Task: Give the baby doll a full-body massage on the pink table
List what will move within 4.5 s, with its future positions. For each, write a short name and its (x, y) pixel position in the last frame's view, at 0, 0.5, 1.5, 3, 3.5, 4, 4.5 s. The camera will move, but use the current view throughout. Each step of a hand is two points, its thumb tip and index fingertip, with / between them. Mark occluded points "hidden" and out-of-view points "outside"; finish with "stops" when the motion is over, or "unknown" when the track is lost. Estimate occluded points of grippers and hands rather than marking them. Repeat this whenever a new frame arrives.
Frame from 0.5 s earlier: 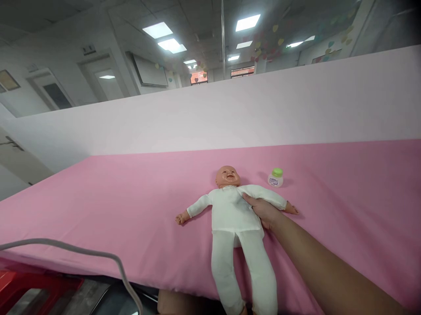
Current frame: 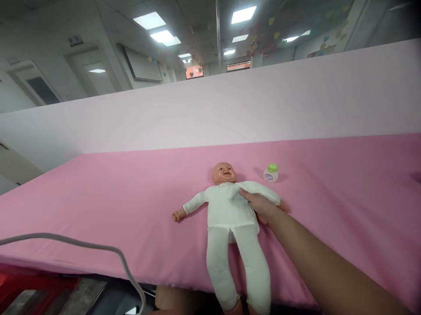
right hand: (237, 188)/(233, 197) (244, 205)/(252, 212) unknown

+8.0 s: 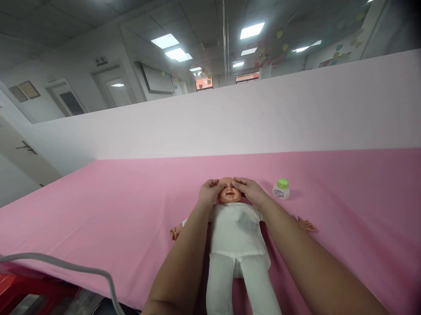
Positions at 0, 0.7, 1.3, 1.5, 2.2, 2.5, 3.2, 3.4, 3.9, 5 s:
left hand: (225, 183)/(221, 182) (226, 182)/(222, 183) (226, 186)/(222, 179) (232, 198)/(219, 179) (231, 201)/(219, 181) (227, 198)/(220, 182) (233, 201)/(220, 182) (232, 200)/(218, 182) (224, 195)/(219, 181) (224, 195)/(219, 182)
right hand: (232, 183)/(231, 179) (232, 181)/(232, 180) (233, 183)/(233, 176) (233, 196)/(237, 177) (235, 197)/(235, 180) (237, 192)/(234, 183) (232, 198)/(234, 182) (234, 197)/(234, 182) (238, 188)/(234, 183) (237, 191)/(234, 182)

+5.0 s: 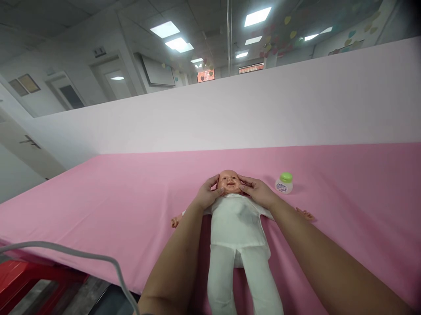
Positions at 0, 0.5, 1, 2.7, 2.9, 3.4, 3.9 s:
left hand: (225, 189)/(220, 176) (232, 192)/(219, 175) (230, 193)/(218, 175) (225, 186)/(220, 175) (230, 193)/(219, 175) (233, 193)/(220, 176) (223, 186)/(220, 175)
right hand: (238, 184)/(236, 176) (232, 192)/(235, 175) (236, 189)/(236, 174) (237, 184)/(235, 175) (234, 191)/(236, 174) (234, 190)/(237, 174) (239, 184)/(236, 176)

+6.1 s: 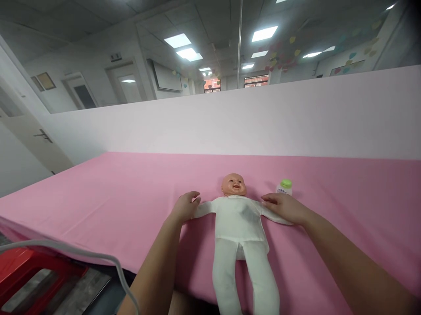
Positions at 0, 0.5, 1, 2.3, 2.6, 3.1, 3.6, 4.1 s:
left hand: (201, 198)/(201, 195) (184, 216)/(184, 219) (183, 215)/(184, 214) (185, 208)/(182, 204) (243, 195)/(243, 197) (268, 177)/(279, 184) unknown
right hand: (263, 203)/(260, 201) (299, 219)/(297, 214) (300, 226)/(297, 213) (305, 215)/(306, 209) (301, 197)/(296, 192) (288, 189)/(278, 174) (287, 189)/(279, 176) (248, 194)/(244, 178)

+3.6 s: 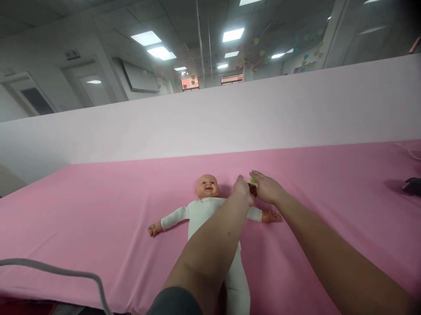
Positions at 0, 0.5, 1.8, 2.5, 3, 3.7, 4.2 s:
right hand: (257, 186)/(250, 173) (213, 199)/(211, 182) (188, 232)/(195, 200) (213, 270)/(208, 233) (215, 224)/(219, 201) (233, 271)/(214, 243) unknown

